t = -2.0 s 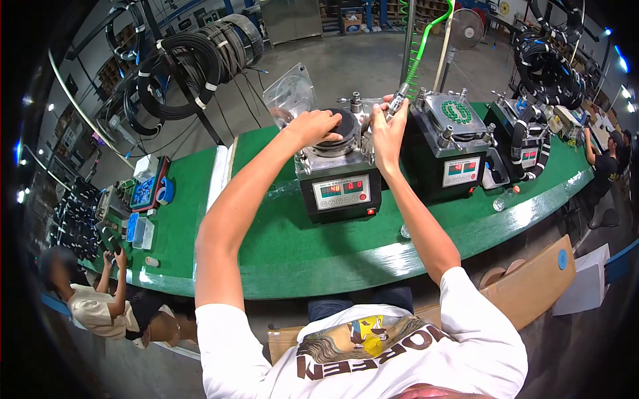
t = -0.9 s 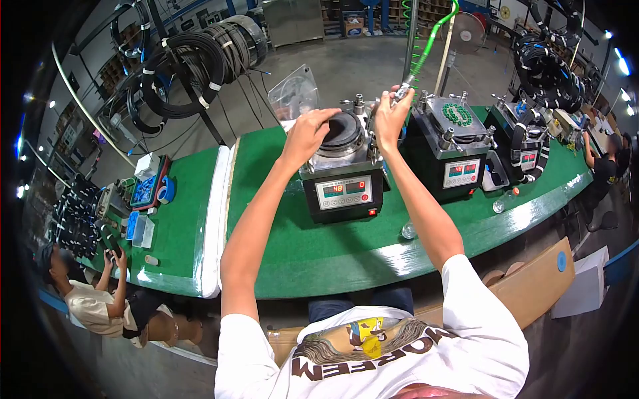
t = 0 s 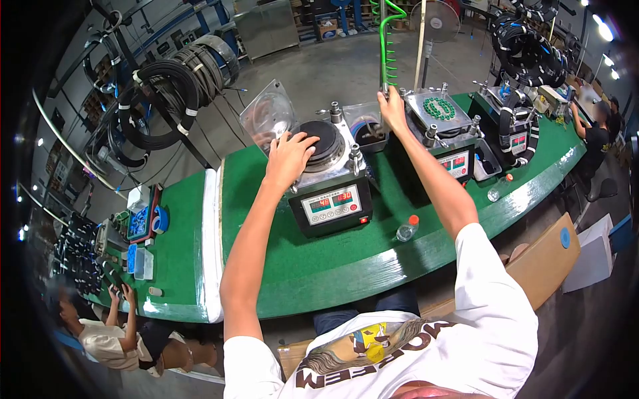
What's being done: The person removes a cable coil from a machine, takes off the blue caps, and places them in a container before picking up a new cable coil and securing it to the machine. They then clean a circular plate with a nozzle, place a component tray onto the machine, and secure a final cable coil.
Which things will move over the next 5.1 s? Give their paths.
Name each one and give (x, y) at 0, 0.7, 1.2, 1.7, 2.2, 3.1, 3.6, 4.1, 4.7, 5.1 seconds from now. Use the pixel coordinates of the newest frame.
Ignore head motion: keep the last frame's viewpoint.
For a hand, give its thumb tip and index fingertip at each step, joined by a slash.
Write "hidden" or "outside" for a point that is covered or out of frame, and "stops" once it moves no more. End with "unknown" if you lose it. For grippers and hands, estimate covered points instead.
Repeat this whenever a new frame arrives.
metal air nozzle on green coiled hose: (385, 91) (412, 83) (404, 102) hidden hidden hidden hidden hidden hidden hidden
small clear bottle with orange cap: (407, 229) (407, 229) (407, 229) (404, 220) (341, 122) (329, 129) (354, 114) (406, 208) (407, 224) (407, 224)
square metal fixture plate with green connectors: (268, 116) (268, 116) (268, 116) (268, 116) (268, 116) (268, 116) (268, 116) (268, 116) (268, 115) (301, 121)
left hand: (312, 149)/(314, 137) (278, 147)/(283, 134) (273, 151)/(273, 134) (276, 153)/(268, 134) (280, 156)/(267, 134) (283, 156)/(266, 132) (282, 155)/(265, 133) (281, 156)/(266, 133) (270, 139)/(263, 152) (277, 145)/(286, 121)
right hand: (378, 93)/(384, 91) (409, 78)/(409, 75) (422, 128)/(407, 115) (403, 224)/(401, 204) (357, 123)/(343, 111) (321, 129)/(323, 127) (353, 126)/(359, 107) (397, 213)/(407, 201) (389, 161)/(389, 145) (313, 111)/(324, 110)

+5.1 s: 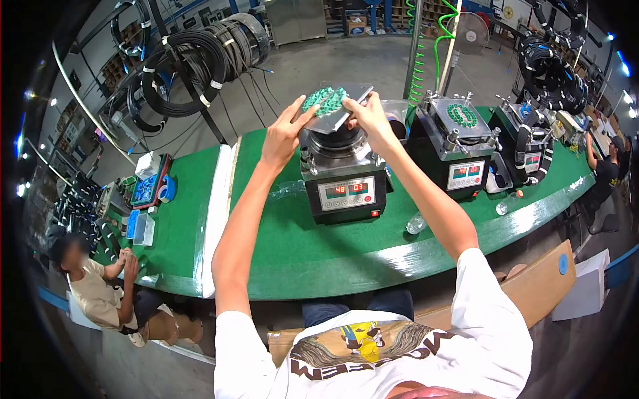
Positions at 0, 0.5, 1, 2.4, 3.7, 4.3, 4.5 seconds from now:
square metal fixture plate with green connectors: (332, 105) (335, 113) (337, 128) stops
left hand: (304, 126)/(318, 102) (309, 118)/(297, 96) (311, 135)/(299, 113) (321, 164)/(324, 155) (318, 110)/(321, 101) (323, 166)/(329, 155) (326, 165)/(327, 154)
right hand: (345, 97)/(355, 98) (360, 106)/(361, 91) (360, 119)/(364, 112) (364, 158)/(363, 148) (351, 104)/(346, 100) (362, 158)/(362, 149) (362, 158)/(361, 148)

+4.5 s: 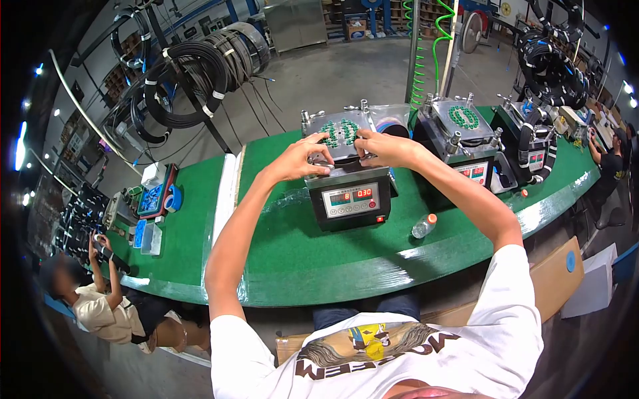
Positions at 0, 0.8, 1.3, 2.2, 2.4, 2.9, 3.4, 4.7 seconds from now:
left hand: (329, 173)/(329, 162) (339, 158)/(334, 152) (442, 123)/(434, 121) (526, 104)/(518, 107) (525, 105)/(517, 109) (526, 106)/(520, 111) (522, 118)/(517, 129) (528, 162)/(521, 154)
right hand: (365, 165)/(363, 154) (382, 163)/(374, 142) (474, 168)/(469, 159) (541, 108)/(536, 106) (541, 107)/(534, 108) (544, 104)/(534, 107) (556, 117)/(545, 118) (542, 168)/(545, 162)

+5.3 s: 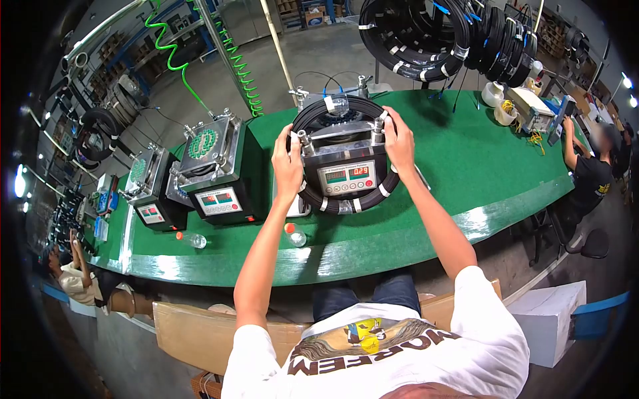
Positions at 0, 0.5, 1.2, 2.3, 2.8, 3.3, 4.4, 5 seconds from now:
left hand: (293, 139)/(289, 126) (293, 142)/(290, 127) (293, 143)/(290, 127) (293, 142)/(290, 127) (293, 143)/(290, 128) (283, 144)/(286, 134) (292, 90)/(289, 88) (295, 83)/(302, 84)
right hand: (388, 118)/(386, 106) (392, 122)/(389, 109) (396, 112)/(387, 113) (363, 79)/(361, 72) (346, 68)/(342, 76) (374, 98)/(364, 99) (394, 126)/(390, 110) (394, 126)/(391, 112)

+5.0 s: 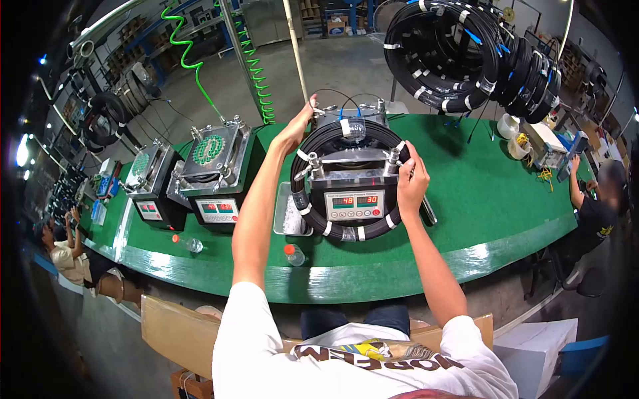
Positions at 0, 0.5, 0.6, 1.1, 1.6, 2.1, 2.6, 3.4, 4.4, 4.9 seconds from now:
left hand: (311, 99)/(318, 100) (300, 181)/(302, 165) (301, 181)/(305, 169) (299, 174)/(292, 175) (319, 166)/(317, 165) (298, 155)/(305, 165) (299, 156)/(304, 161) (299, 156)/(303, 158) (345, 117)/(339, 111) (317, 126)/(308, 126)
right hand: (410, 159)/(409, 143) (410, 160)/(410, 144) (410, 160)/(411, 143) (410, 160)/(410, 144) (407, 164)/(414, 168) (402, 180)/(411, 164) (378, 178)/(386, 169) (355, 118)/(363, 111) (392, 120)/(391, 117) (399, 126)/(399, 123)

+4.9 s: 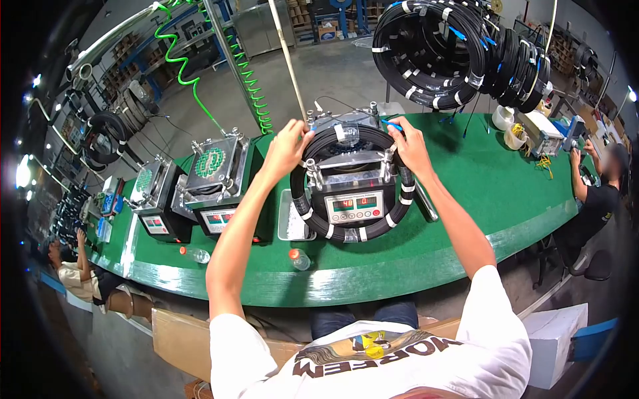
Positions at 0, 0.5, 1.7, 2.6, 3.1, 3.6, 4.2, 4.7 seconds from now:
black cable coil with white ties and blue connectors: (352, 183) (353, 171) (370, 292) (370, 293) (369, 293) (366, 292) stops
left hand: (312, 133)/(304, 134) (311, 112)/(303, 113) (339, 223)/(338, 220) (366, 225)/(367, 219) (359, 225)/(362, 220) (356, 226)/(349, 224) (295, 229)/(300, 221) (298, 223)/(300, 220)
right hand: (391, 127)/(391, 124) (391, 105)/(391, 106) (391, 218)/(386, 214) (369, 224)/(365, 202) (369, 220)/(362, 215) (366, 224)/(359, 221) stops

